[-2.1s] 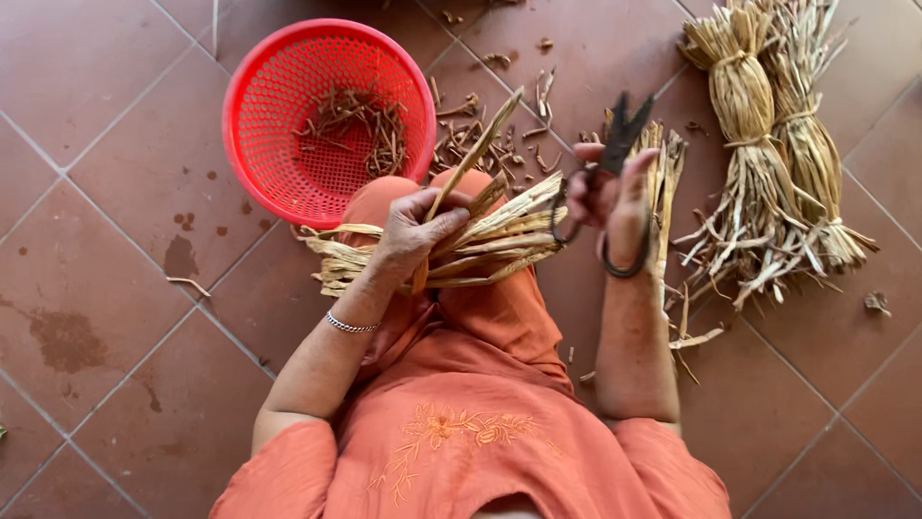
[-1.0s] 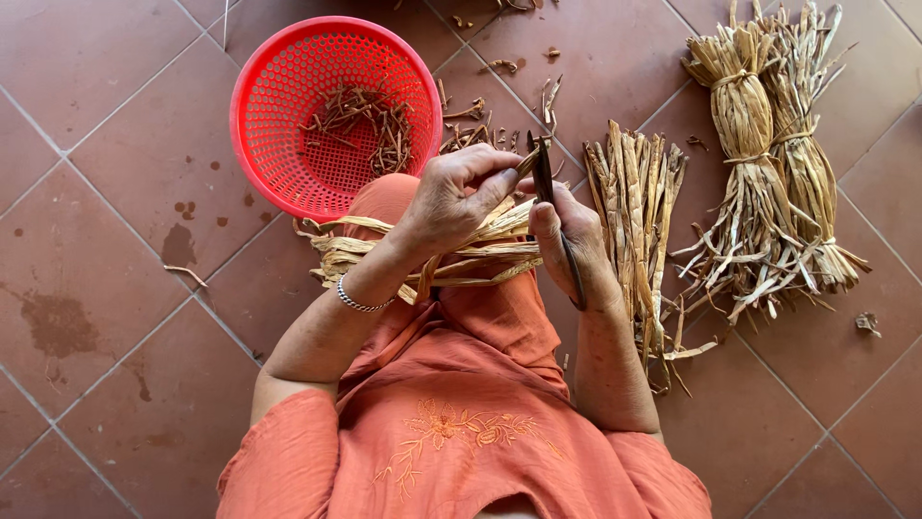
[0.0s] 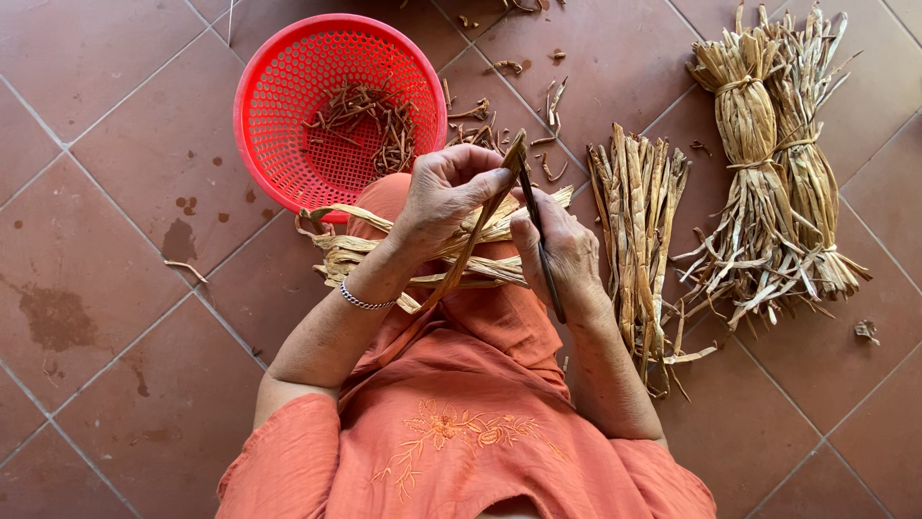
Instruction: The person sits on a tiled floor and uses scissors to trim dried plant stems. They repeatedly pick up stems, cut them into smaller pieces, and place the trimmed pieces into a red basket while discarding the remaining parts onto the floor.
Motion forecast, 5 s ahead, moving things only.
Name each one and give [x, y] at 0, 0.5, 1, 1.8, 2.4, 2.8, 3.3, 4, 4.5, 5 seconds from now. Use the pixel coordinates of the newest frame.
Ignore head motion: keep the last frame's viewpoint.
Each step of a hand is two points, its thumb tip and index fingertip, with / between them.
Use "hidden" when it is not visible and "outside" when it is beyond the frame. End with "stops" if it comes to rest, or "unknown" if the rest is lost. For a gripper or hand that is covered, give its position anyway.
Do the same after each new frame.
black metal scissors: [534, 219] [536, 219] [537, 219] [532, 226] [534, 226] [534, 230] [630, 188] [608, 264] [600, 218] [581, 204]
single dried plant stem: [464, 251] [448, 244] [443, 249] [440, 252] [442, 254] [441, 254] [456, 283] hidden hidden hidden
left hand: [500, 174]/[507, 168] [504, 179]/[515, 179] [507, 191]/[516, 196] [505, 191]/[512, 198] [511, 200]/[521, 203] [506, 197]/[515, 203] [515, 229]/[521, 226] [498, 266]/[504, 169] [448, 267]/[446, 226] [472, 302]/[476, 205]
right hand: [517, 216]/[522, 188] [531, 218]/[517, 210] [537, 222]/[520, 210] [539, 234]/[511, 221] [543, 229]/[515, 229] [545, 238]/[514, 231] [666, 178]/[596, 192] [600, 254]/[592, 249] [606, 204]/[587, 196] [582, 191]/[561, 185]

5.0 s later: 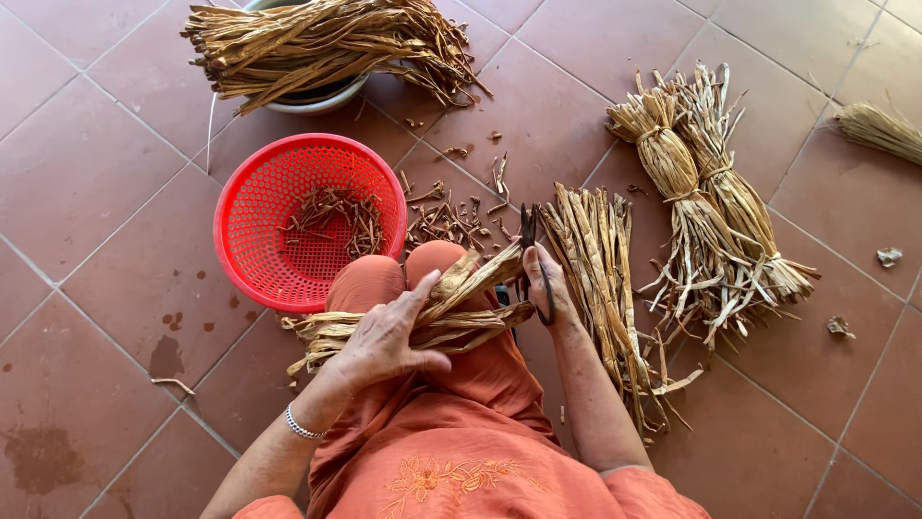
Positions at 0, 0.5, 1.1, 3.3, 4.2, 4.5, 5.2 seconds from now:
black metal scissors: [532, 257] [539, 258] [528, 253] [439, 278] stops
loose bunch of dried plant stems: [411, 320] [403, 320] [404, 323] hidden [343, 191] [355, 193] [364, 190]
left hand: [445, 363]/[433, 273] [435, 353]/[447, 277] [425, 339]/[443, 274] unknown
right hand: [528, 245]/[511, 243] [538, 255]/[524, 237] [524, 249]/[507, 227] [420, 290]/[433, 258] [374, 137]/[377, 118] [404, 133]/[401, 131] [398, 131]/[394, 128]

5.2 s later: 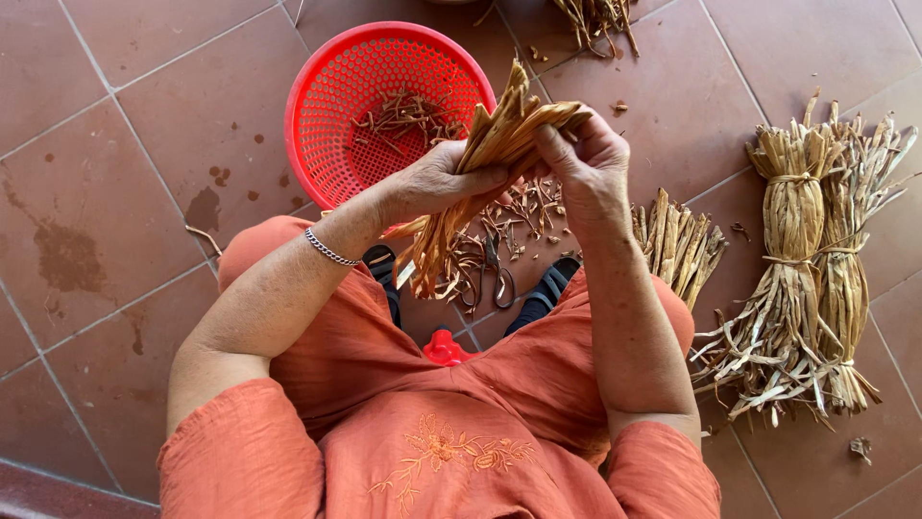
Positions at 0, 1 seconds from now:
left hand: [505, 174]/[521, 169] [514, 181]/[506, 146]
right hand: [543, 129]/[537, 118] [503, 156]/[524, 118]

